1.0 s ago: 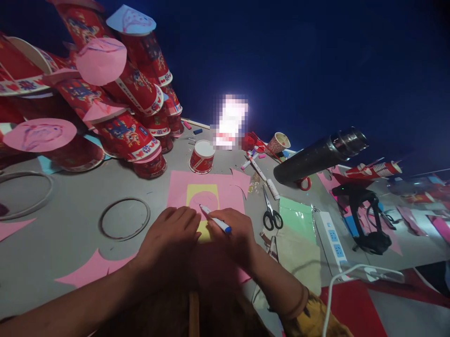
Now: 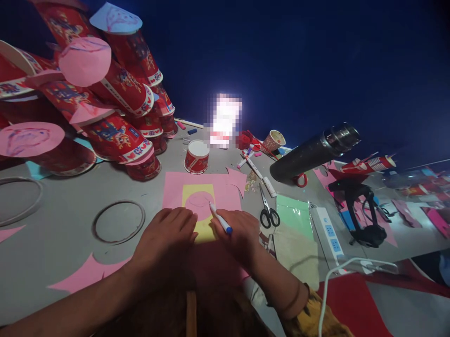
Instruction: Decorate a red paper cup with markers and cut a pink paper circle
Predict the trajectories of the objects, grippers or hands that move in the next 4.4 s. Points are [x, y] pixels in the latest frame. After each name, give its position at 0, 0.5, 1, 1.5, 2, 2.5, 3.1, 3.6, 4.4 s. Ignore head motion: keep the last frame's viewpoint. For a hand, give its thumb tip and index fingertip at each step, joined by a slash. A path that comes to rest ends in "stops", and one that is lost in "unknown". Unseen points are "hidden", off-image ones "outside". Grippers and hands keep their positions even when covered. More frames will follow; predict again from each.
white marker with blue end: [221, 218] [223, 219] [225, 218] [225, 218] [222, 221] [227, 219] [211, 217] [213, 207] [211, 208]
right hand: [213, 219]/[214, 215] [213, 218]/[215, 214] [217, 215]/[218, 215] [218, 213]/[218, 213] [215, 218]/[215, 216] [221, 215]/[220, 215] [202, 216]/[201, 215] [208, 207]/[205, 207] [204, 207]/[202, 208]

